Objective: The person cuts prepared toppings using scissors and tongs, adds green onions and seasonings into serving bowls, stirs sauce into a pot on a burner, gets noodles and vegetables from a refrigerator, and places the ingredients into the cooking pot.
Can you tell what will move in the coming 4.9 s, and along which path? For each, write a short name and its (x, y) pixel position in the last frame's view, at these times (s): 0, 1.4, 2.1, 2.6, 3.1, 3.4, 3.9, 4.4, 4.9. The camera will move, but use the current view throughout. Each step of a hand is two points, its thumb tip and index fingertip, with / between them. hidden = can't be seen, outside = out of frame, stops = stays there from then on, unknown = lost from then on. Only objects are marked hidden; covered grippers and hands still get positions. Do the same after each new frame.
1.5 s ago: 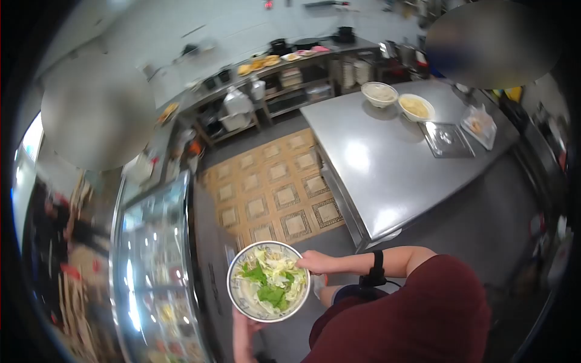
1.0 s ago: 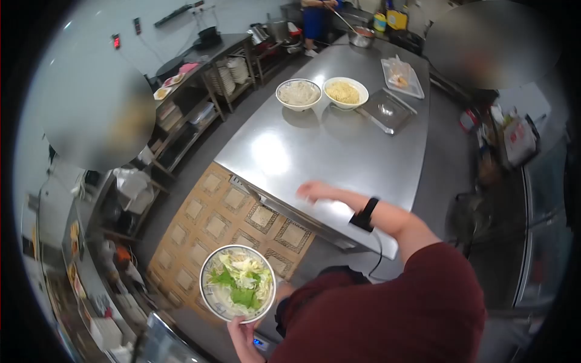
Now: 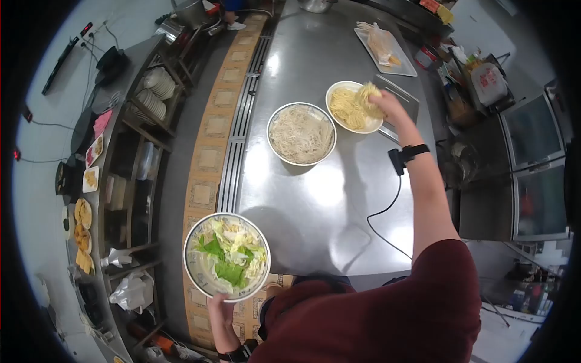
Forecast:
white bowl with blue patterned rim: (227, 257) (98, 274) (88, 290) (80, 287) (73, 285) stops
bundle of yellow noodles: (368, 100) (80, 267) (77, 284) (74, 284) stops
dark green ladle: hidden (67, 132) (67, 132) (67, 132) (67, 132) (67, 132) (67, 132) (64, 123) (68, 118)
left hand: (225, 294)/(219, 275) (116, 292)/(116, 283) (97, 298)/(99, 294) unknown
right hand: (367, 100)/(368, 94) (100, 147)/(100, 148) (95, 125)/(99, 126) unknown

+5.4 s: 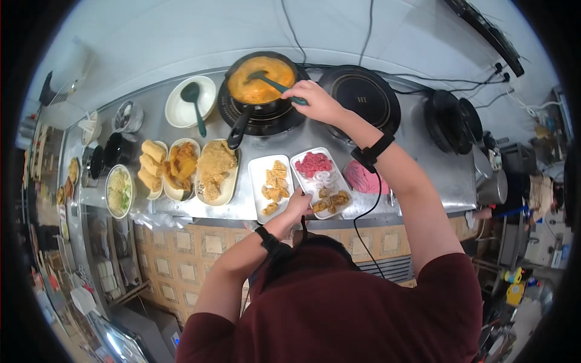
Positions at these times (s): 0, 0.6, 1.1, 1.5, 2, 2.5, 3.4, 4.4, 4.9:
dark green ladle: (275, 85) (291, 84) (263, 63) (280, 75) (272, 76) (272, 67) (272, 91) (298, 88) (265, 94)
white rectangular meat tray: (320, 182) (204, 189) (199, 101) (225, 90) (225, 83) (226, 85) (200, 99) (169, 155) (171, 153)
left hand: (312, 196)/(311, 190) (185, 201)/(192, 197) (174, 99)/(184, 100) (202, 82)/(208, 86) (204, 74)/(210, 79) (204, 76)/(210, 81) (173, 106)/(184, 105) (148, 173)/(158, 166) (148, 172)/(159, 163)
right hand: (296, 104)/(286, 96) (304, 101)/(298, 87) (277, 93)/(271, 74) (305, 92)/(290, 80) (297, 93)/(287, 79) (294, 83)/(286, 72) (287, 102)/(284, 91) (307, 94)/(308, 99) (268, 100)/(272, 106)

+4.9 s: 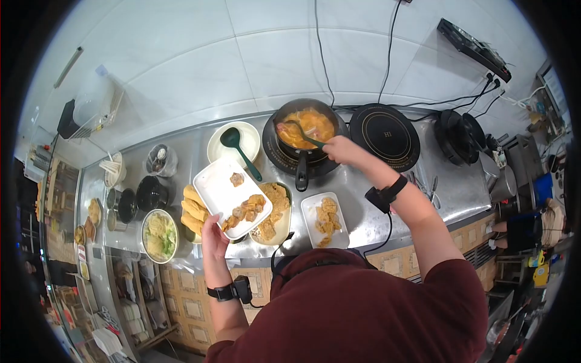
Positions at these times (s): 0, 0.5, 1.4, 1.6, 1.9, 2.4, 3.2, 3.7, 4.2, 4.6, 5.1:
white bowl with blue patterned rim: (160, 236) (160, 236) (160, 236) (160, 236) (160, 236) (160, 236) (159, 236) (189, 200) (205, 192) (214, 188) (257, 137)
bundle of yellow noodles: (157, 226) (157, 226) (157, 226) (157, 226) (157, 226) (157, 226) (159, 223) (197, 184) (216, 177) (228, 173) (271, 130)
dark green ladle: (308, 138) (333, 126) (322, 128) (325, 129) (327, 132) (331, 136) (323, 133) (322, 124) (324, 141) (336, 131) (312, 129)
white rectangular meat tray: (232, 197) (237, 186) (276, 103) (266, 97) (315, 125) (384, 204) (374, 201) stops
left hand: (215, 216)/(222, 207) (221, 203)/(230, 194) (285, 125)/(271, 112) (280, 120)/(264, 108) (321, 146)/(312, 132) (174, 232)/(169, 237) (166, 261)/(165, 245) (170, 232)/(180, 212) (180, 225)/(191, 204) (189, 217)/(201, 197) (243, 154)/(229, 143)
right hand: (327, 145)/(331, 150) (355, 149)/(351, 135) (353, 158)/(352, 141) (349, 158)/(350, 142) (367, 155)/(362, 148) (401, 221)/(396, 222) (341, 160)/(340, 142) (342, 148)/(341, 135) (337, 141)/(337, 148) (348, 147)/(347, 141) (348, 168)/(341, 149)

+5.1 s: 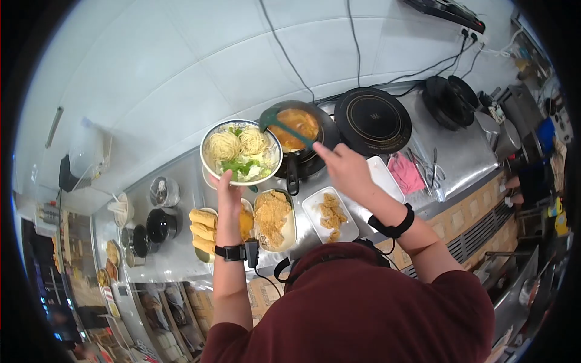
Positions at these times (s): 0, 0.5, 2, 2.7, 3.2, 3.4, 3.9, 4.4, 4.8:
white bowl with blue patterned rim: (241, 152) (264, 121) (220, 133) (217, 130) (191, 248) (195, 260) (196, 250) (202, 235) (204, 235)
bundle of yellow noodles: (253, 142) (280, 112) hidden hidden hidden hidden hidden hidden hidden
dark green ladle: (290, 132) (309, 128) (301, 127) hidden hidden hidden (275, 136) stops
left hand: (229, 172)/(217, 164) (269, 128)/(237, 115) (217, 156)/(201, 148) (214, 153)/(194, 145) (197, 275)/(196, 263) (201, 288)/(202, 276) (197, 280)/(199, 267) (196, 264)/(201, 250) (197, 263)/(203, 250)
right hand: (331, 163)/(319, 146) (335, 156)/(326, 140) (332, 147)/(322, 135) (279, 131)/(279, 128) (258, 169)/(260, 163) (257, 171)/(261, 166) (304, 158)/(310, 156) (275, 184)/(271, 171) (303, 183)/(298, 181)

